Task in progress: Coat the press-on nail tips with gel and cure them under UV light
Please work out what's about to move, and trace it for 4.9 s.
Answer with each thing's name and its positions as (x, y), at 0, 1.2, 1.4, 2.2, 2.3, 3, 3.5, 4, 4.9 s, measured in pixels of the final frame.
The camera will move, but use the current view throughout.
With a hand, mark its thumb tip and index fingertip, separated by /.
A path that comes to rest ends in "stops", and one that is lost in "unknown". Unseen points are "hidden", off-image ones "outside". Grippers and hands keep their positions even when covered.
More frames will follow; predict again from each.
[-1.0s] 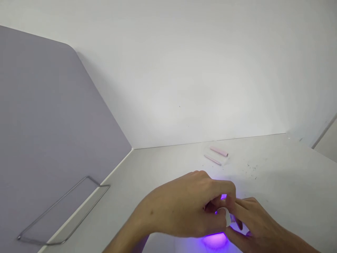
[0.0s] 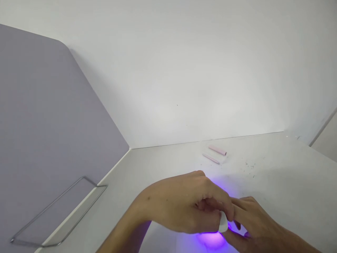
left hand: (211, 222)/(235, 228) (211, 228)/(231, 237) (211, 228)/(231, 237) (213, 227)/(233, 236) (213, 227)/(233, 236) (210, 228)/(230, 237) (212, 229)/(232, 237) (210, 222)/(232, 236) (212, 226)/(235, 240)
right hand: (227, 220)/(218, 225) (224, 220)/(217, 231) (223, 217)/(214, 225) (226, 219)/(213, 224) (225, 221)/(212, 224) (223, 222)/(208, 224) (223, 220)/(210, 222) (222, 219)/(211, 221) (224, 220)/(215, 229)

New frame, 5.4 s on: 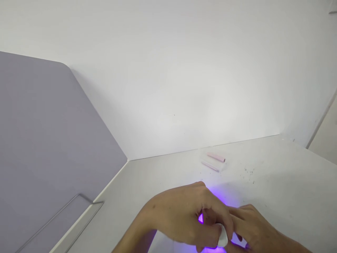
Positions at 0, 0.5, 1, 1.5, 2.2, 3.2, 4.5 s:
small white handheld UV lamp: (222, 238) (222, 237) (227, 219) (225, 216) (225, 223) stops
left hand: (210, 237)/(233, 249) (210, 237)/(233, 251) (229, 228)/(241, 233) (228, 239)/(219, 210) (226, 241)/(231, 213) (229, 240)/(232, 212) (231, 243)/(232, 212)
right hand: (223, 229)/(206, 228) (221, 230)/(207, 232) (227, 226)/(221, 233) (224, 223)/(225, 230) (229, 230)/(216, 226) (231, 228)/(229, 234) (234, 228)/(222, 229)

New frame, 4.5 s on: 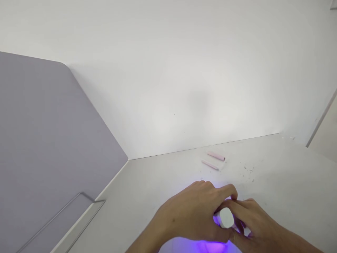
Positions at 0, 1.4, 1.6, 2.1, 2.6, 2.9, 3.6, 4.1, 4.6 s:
left hand: (231, 240)/(232, 209) (227, 242)/(233, 211) (219, 241)/(233, 212) (229, 242)/(234, 212) (225, 240)/(234, 212) (226, 242)/(234, 211) (220, 245)/(230, 213) (222, 244)/(233, 210) (222, 243)/(233, 211)
right hand: (234, 225)/(222, 226) (233, 227)/(233, 235) (231, 227)/(229, 235) (228, 229)/(229, 234) (232, 227)/(230, 235) (229, 228)/(227, 232) (233, 229)/(230, 235) (236, 229)/(228, 234) (233, 229)/(225, 234)

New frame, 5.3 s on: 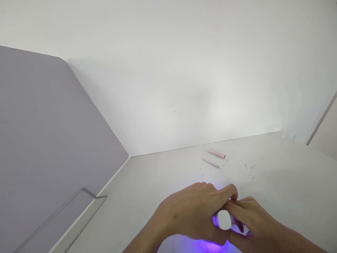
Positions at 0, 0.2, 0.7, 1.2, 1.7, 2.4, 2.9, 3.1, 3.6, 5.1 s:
small white handheld UV lamp: (223, 221) (223, 221) (222, 219) (222, 215) (222, 216) (223, 216) (222, 219) (223, 220) (224, 212) (221, 205)
left hand: (224, 240)/(231, 209) (222, 240)/(232, 210) (217, 237)/(231, 210) (227, 236)/(231, 209) (228, 238)/(231, 211) (230, 239)/(231, 210) (226, 241)/(229, 213) (227, 243)/(229, 214) (235, 234)/(233, 210) (228, 217)/(238, 205)
right hand: (235, 226)/(230, 232) (234, 227)/(230, 234) (229, 226)/(225, 231) (233, 222)/(223, 222) (233, 223)/(226, 226) (234, 222)/(228, 227) (233, 227)/(233, 233) (234, 225)/(232, 231) (237, 219)/(232, 224) (230, 213)/(219, 206)

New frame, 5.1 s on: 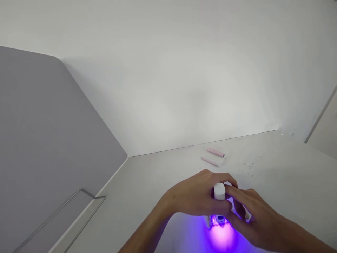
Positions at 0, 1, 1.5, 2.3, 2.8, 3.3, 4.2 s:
small white handheld UV lamp: (220, 199) (225, 202) stops
left hand: (227, 210)/(237, 198) (238, 216)/(232, 208) (231, 214)/(230, 206) stops
right hand: (229, 206)/(218, 200) (240, 217)/(234, 216) (241, 217)/(239, 216) (242, 216)/(236, 216) (241, 217)/(235, 218) (241, 218)/(237, 217) (241, 220)/(240, 219)

